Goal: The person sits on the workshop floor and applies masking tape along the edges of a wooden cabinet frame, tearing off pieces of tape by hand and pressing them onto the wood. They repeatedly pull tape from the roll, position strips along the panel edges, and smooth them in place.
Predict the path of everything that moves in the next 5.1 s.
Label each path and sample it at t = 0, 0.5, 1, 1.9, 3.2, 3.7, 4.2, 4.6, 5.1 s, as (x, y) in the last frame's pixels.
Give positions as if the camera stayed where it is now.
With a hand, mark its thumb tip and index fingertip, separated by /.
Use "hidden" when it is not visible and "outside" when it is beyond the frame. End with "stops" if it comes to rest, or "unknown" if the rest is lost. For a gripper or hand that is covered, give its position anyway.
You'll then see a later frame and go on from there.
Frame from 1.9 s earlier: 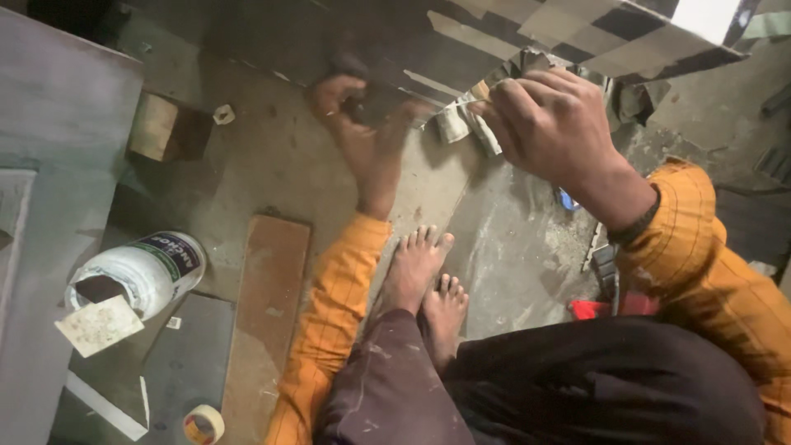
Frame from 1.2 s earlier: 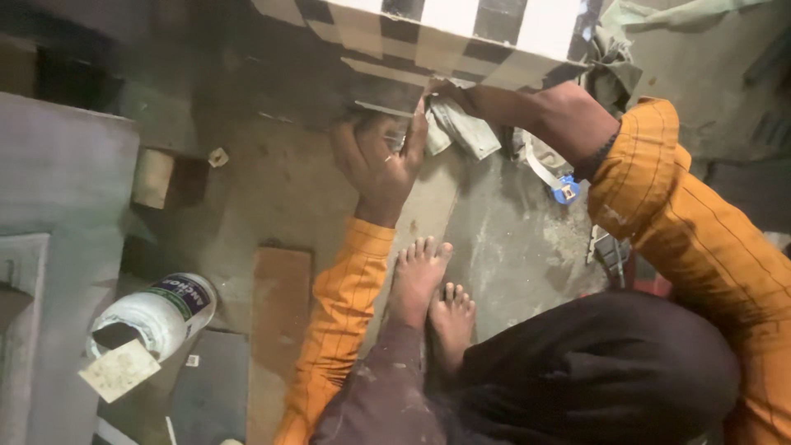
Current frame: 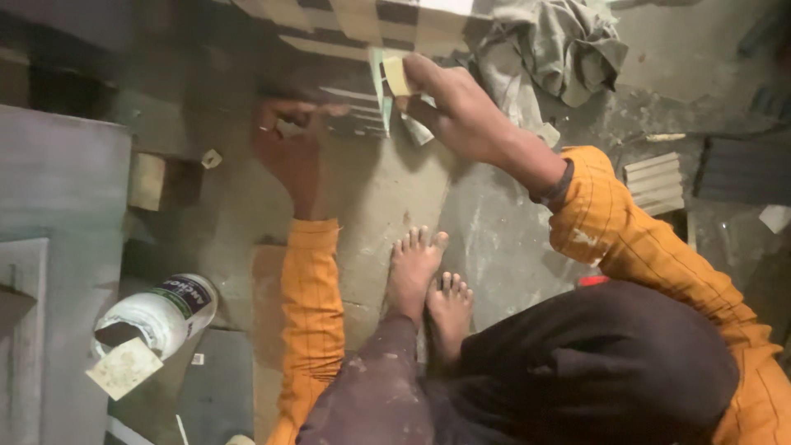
masking tape roll: (400, 77) (459, 110) (461, 110) (449, 53) (452, 46) (461, 78) (508, 71) (466, 114) (430, 136)
left hand: (321, 103)/(308, 110) (434, 153)/(417, 128) (430, 160)/(418, 156) (333, 70)/(297, 87) (349, 85)/(328, 95) (382, 125)/(354, 116) (342, 65)/(299, 90) (348, 141)/(332, 151) (338, 177)/(305, 159)
right hand: (398, 105)/(398, 82) (458, 178)/(451, 161) (456, 169)/(438, 135) (451, 67)/(459, 56) (434, 60)/(419, 55) (444, 134)/(436, 109) (480, 111)/(477, 86) (429, 143)/(464, 89) (407, 158)/(425, 122)

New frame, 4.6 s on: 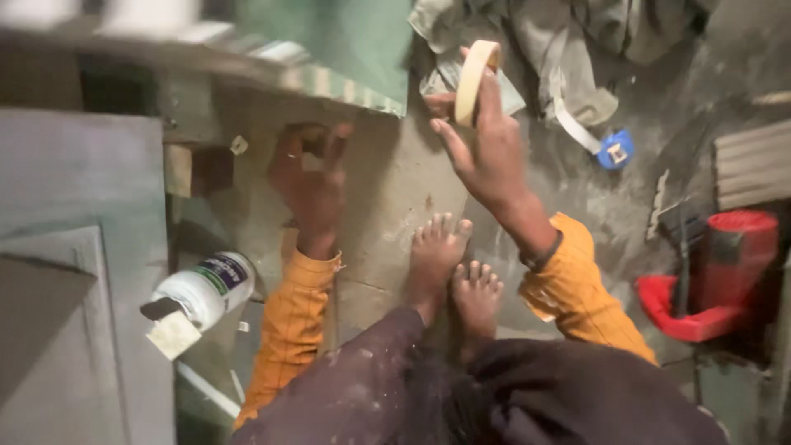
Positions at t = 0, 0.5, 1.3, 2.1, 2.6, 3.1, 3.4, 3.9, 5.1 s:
masking tape roll: (477, 83) (447, 109) (439, 222) (451, 81) hidden hidden hidden (431, 41) (474, 75)
left hand: (343, 124)/(327, 135) (347, 160)/(311, 143) (405, 202)/(399, 200) (369, 111)/(353, 117) (362, 105)/(331, 112) (399, 83)/(359, 96) (401, 82)/(377, 98) (402, 73)/(374, 87) (365, 105)/(357, 118)
right hand: (437, 120)/(472, 52) (420, 136)/(439, 93) (443, 248)/(442, 237) (425, 110)/(455, 114) (436, 75)/(442, 72) (430, 63)/(438, 54) (422, 58)/(428, 51) (419, 9)/(431, 7) (466, 111)/(459, 90)

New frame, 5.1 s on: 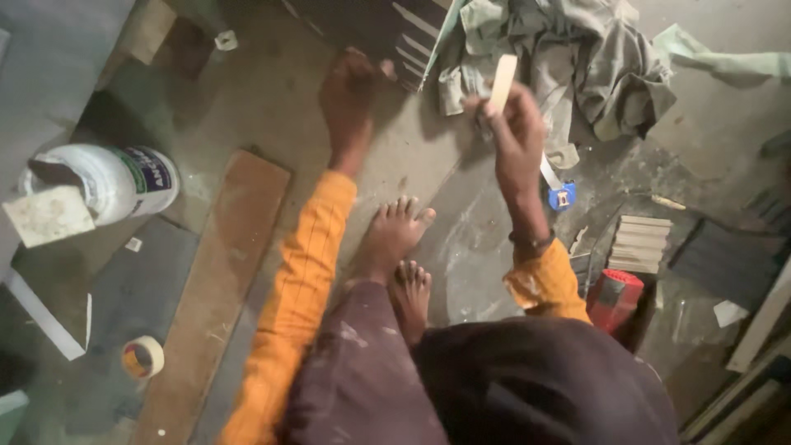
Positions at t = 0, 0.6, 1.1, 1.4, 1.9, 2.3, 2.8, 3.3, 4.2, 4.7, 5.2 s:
masking tape roll: (503, 84) (306, 221) (395, 133) (462, 101) (473, 83) (476, 66) (461, 18) (476, 56) (503, 128) (523, 107) (477, 34)
left hand: (390, 66)/(377, 74) (273, 222)/(264, 220) (320, 151)/(321, 148) (395, 94)/(392, 90) (397, 82)/(380, 67) (402, 73)/(369, 64) (418, 107)/(427, 92) (432, 94)/(435, 71) (428, 143)/(432, 128) (352, 133)/(345, 111) outside
right hand: (484, 110)/(485, 91) (314, 250)/(320, 240) (366, 147)/(386, 157) (425, 105)/(443, 114) (435, 97)/(454, 105) (447, 91)/(456, 86) (445, 61)/(449, 47) (431, 67)/(420, 51) (490, 143)/(492, 117) (504, 128)/(509, 98) (441, 91)/(452, 63)

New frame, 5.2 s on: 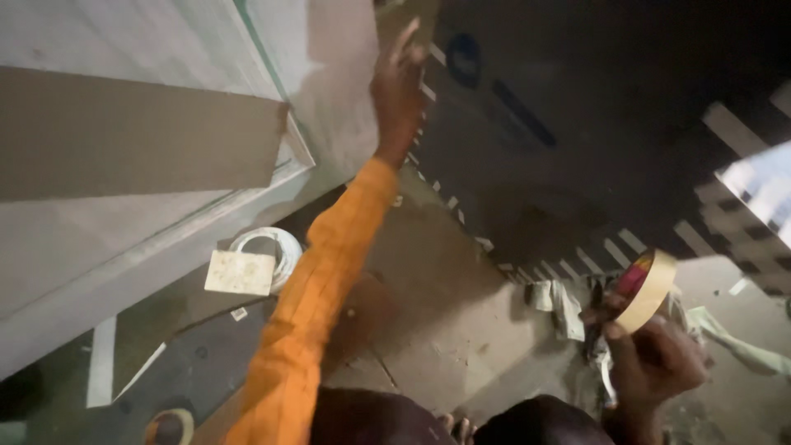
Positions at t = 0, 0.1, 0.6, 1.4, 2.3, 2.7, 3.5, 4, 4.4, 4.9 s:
masking tape roll: (643, 290) (643, 257) (508, 110) (524, 197) (591, 287) (647, 403) outside outside outside outside
left hand: (423, 59)/(417, 36) (445, 32)/(435, 4) (470, 89)/(475, 51) outside outside outside outside outside outside outside
right hand: (608, 311)/(617, 298) (604, 283)/(619, 267) (485, 158)/(496, 112) (510, 222)/(535, 207) (589, 268)/(599, 254) (625, 420)/(635, 405) (612, 58)/outside outside outside outside

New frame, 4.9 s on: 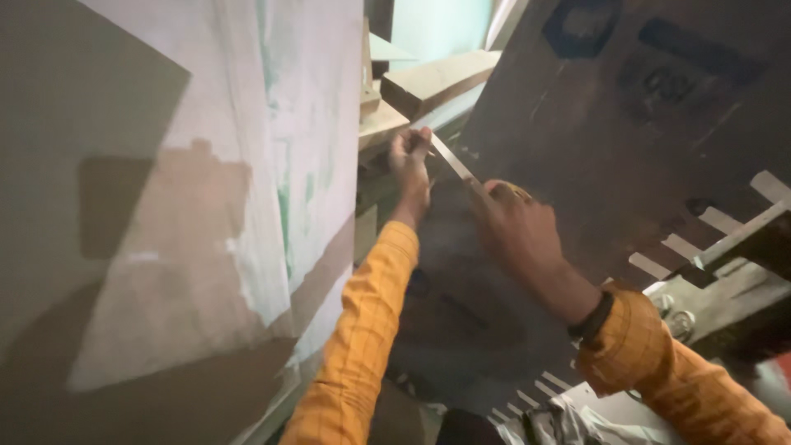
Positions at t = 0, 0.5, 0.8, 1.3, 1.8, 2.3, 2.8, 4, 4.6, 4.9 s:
masking tape roll: (507, 198) (501, 194) (505, 217) (476, 180) hidden hidden hidden hidden hidden hidden
left hand: (433, 108)/(426, 111) (466, 132)/(472, 114) (439, 110)/(459, 120) (457, 172)/(449, 154) (433, 149)/(430, 145) (442, 132)/(445, 118) (460, 135)/(454, 112) (461, 151)/(467, 128) (478, 164)/(464, 123) (462, 154)/(469, 136)
right hand: (486, 205)/(472, 176) (484, 211)/(482, 193) (494, 228)/(489, 210) (470, 182)/(472, 164) (468, 191)/(464, 166) (470, 192)/(463, 169) (469, 193)/(462, 168) (482, 200)/(463, 163) (456, 260)/(454, 255) (459, 276)/(456, 258)

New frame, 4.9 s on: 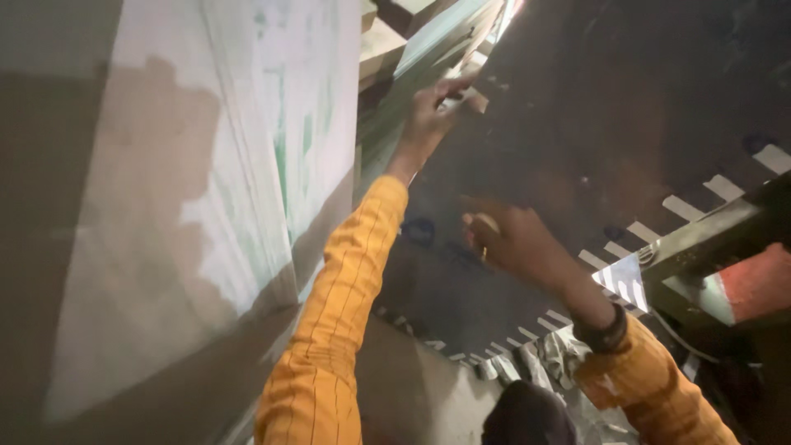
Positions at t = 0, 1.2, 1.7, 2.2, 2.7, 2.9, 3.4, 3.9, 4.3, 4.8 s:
masking tape roll: hidden hidden (481, 153) (480, 158) (460, 161) (448, 172) (477, 181) stops
left hand: (485, 83)/(486, 59) (478, 70)/(473, 70) (465, 135)/(466, 126) (434, 112)/(442, 107) (442, 120)/(442, 124) (431, 127)/(422, 127) (429, 100)/(421, 105) (462, 115)/(454, 114) (465, 126)/(471, 110) (449, 147)/(456, 120)
right hand: (473, 224)/(467, 203) (493, 200)/(521, 164) (467, 169)/(500, 142) (462, 172)/(491, 150) (456, 173)/(485, 156) (441, 185)/(462, 169) (452, 188)/(452, 170) (452, 194)/(448, 172) (457, 197)/(455, 175) (460, 195)/(457, 173)

